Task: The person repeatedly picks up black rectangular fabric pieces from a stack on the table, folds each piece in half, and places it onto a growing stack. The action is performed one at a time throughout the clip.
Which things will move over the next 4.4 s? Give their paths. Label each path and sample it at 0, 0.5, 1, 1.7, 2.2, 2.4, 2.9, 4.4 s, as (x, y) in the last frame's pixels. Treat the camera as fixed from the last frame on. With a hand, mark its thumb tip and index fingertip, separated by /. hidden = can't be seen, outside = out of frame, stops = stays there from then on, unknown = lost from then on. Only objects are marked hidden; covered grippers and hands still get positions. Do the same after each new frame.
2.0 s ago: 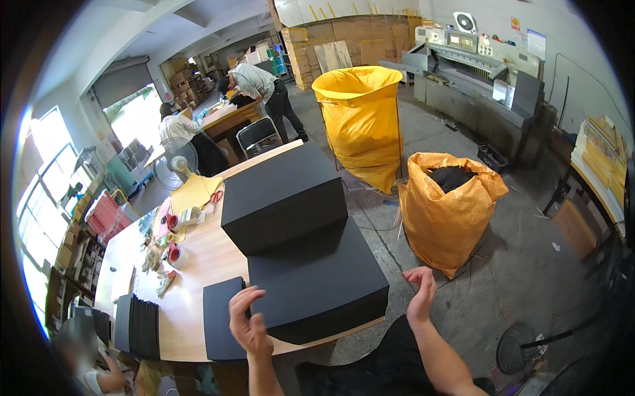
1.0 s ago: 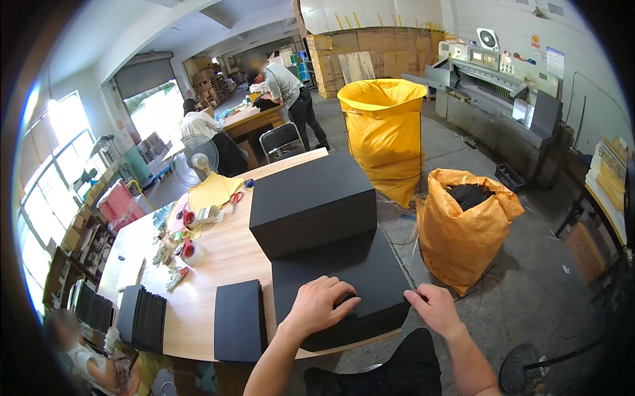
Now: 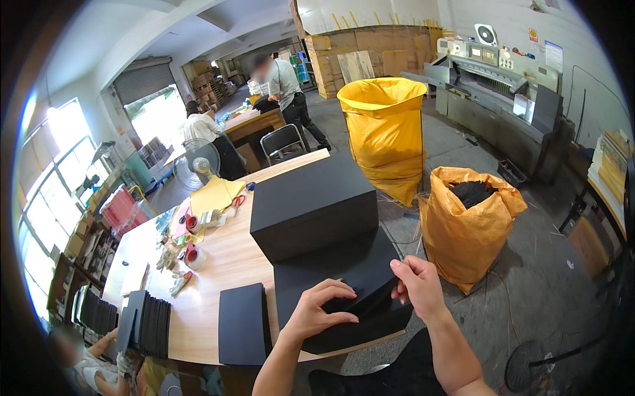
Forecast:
bundle of black sheets: (339, 275) (334, 272) (332, 272) (339, 269) (339, 269) (341, 269) (338, 286) (244, 320)
left hand: (357, 319)/(353, 297) (346, 299)/(354, 284) (357, 312)/(356, 293) (357, 309)/(358, 290) (359, 315)/(359, 291) (361, 315)/(362, 291) (280, 331)/(286, 316) (242, 344)/(248, 343)
right hand: (392, 261)/(402, 281) (385, 262)/(400, 282) (391, 260)/(401, 282) (389, 265)/(399, 284) (402, 274)/(410, 289) (384, 309)/(391, 304) (361, 331)/(361, 309) (367, 325)/(368, 302)

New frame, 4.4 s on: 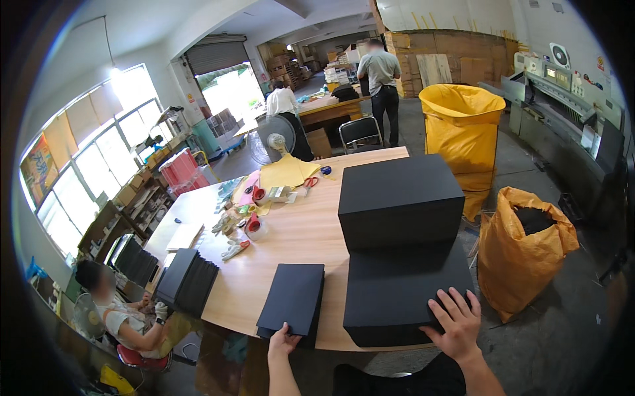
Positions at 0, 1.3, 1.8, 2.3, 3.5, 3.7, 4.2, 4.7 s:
bundle of black sheets: (405, 285) (413, 273) (413, 270) (416, 268) (415, 268) (416, 269) (420, 272) (412, 283)
left hand: (283, 322)/(289, 321) (420, 299)/(422, 295) (422, 318)/(422, 297) (421, 309)/(427, 287) (418, 307)/(429, 295) (422, 318)/(430, 297) (420, 319)/(429, 297) (338, 325)/(347, 316)
right hand: (422, 327)/(431, 304) (465, 278)/(473, 296) (465, 268)/(469, 287) (462, 269)/(465, 290) (462, 274)/(462, 291) (464, 272)/(465, 290) (438, 318)/(443, 312) (416, 334)/(424, 315)

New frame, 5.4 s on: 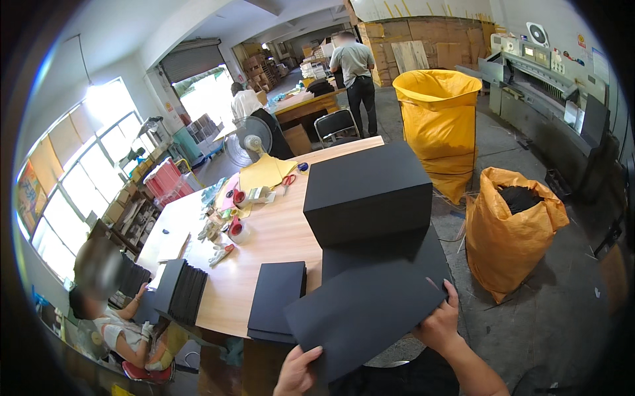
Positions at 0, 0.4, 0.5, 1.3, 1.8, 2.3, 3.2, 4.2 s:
bundle of black sheets: (363, 317) (258, 293) (260, 296) (279, 295) stops
bundle of black sheets: hidden (384, 278) (384, 278) (384, 278) (388, 269) stops
left hand: (316, 348)/(319, 336) (257, 333)/(258, 320) (265, 328)/(266, 320) (321, 299)/(323, 300) (397, 289)/(406, 272) (400, 311)/(402, 284) (402, 312)/(404, 288) (396, 302)/(407, 284)
right hand: (404, 319)/(406, 299) (405, 319)/(408, 296) (403, 319)/(406, 295) (452, 294)/(461, 298) (441, 271)/(454, 288) (447, 262)/(450, 280) (445, 263)/(449, 284) (441, 267)/(443, 285)

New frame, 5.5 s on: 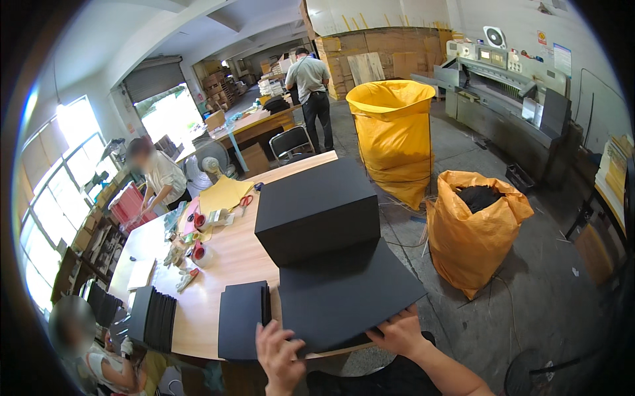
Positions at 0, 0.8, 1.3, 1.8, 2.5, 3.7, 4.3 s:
bundle of black sheets: (345, 297) (278, 340) (244, 315) (238, 317) stops
left hand: (294, 350)/(299, 345) (244, 379)/(243, 366) (243, 341)/(248, 338) (270, 319)/(270, 316) (354, 316)/(351, 297) (356, 316)/(354, 296) (356, 318)/(358, 297)
right hand: (368, 332)/(368, 315) (368, 328)/(364, 310) (368, 326)/(365, 307) (414, 297)/(424, 299) (388, 272)/(399, 290) (386, 274)/(396, 292) (388, 273)/(394, 291)

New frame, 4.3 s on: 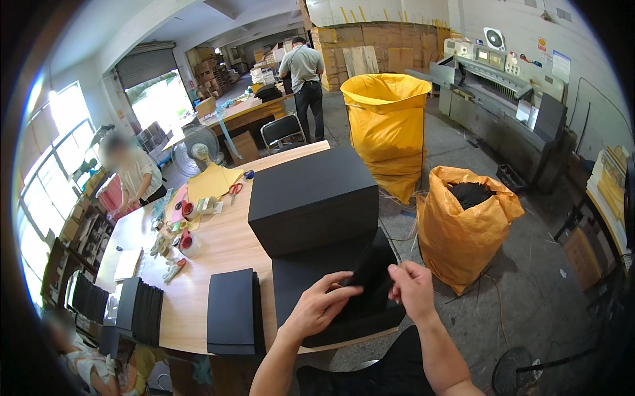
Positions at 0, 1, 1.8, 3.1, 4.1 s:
bundle of black sheets: (335, 272) (338, 281) (317, 321) (231, 312) (231, 312)
left hand: (357, 312)/(360, 291) (284, 323)/(298, 306) (269, 361)/(272, 348) (356, 305)/(358, 300) (357, 305)/(355, 284)
right hand: (391, 267)/(396, 285) (361, 330)/(360, 312) (363, 323)/(362, 306) (404, 295)/(420, 303) (390, 269)/(397, 286)

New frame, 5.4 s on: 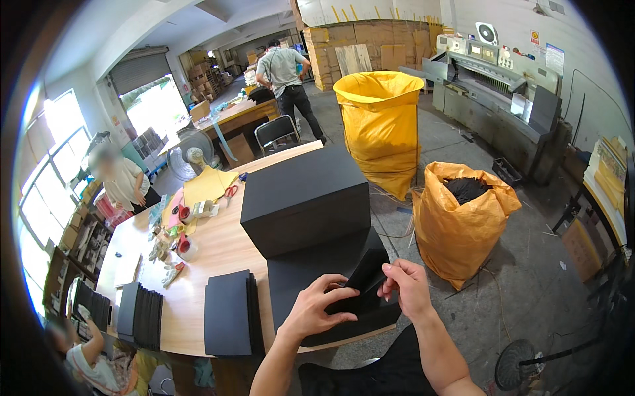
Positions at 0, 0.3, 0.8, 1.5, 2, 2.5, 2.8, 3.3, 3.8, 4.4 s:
bundle of black sheets: (330, 273) (330, 275) (338, 277) (340, 303) (249, 326) (225, 309) stops
left hand: (351, 308)/(357, 292) (352, 313)/(356, 293) (353, 315)/(365, 296) (288, 346)/(287, 348) (240, 364)/(238, 352) (226, 334)/(236, 333) (232, 331)/(233, 337) (340, 299)/(340, 293) (351, 317)/(346, 292) (348, 310)/(349, 289)
right hand: (385, 265)/(390, 282) (385, 265)/(389, 283) (360, 328)/(362, 309) (364, 322)/(362, 307) (361, 320)/(360, 301) (362, 319)/(362, 300) (405, 295)/(412, 295) (386, 278)/(405, 290) (388, 264)/(396, 282) (387, 265)/(392, 283)

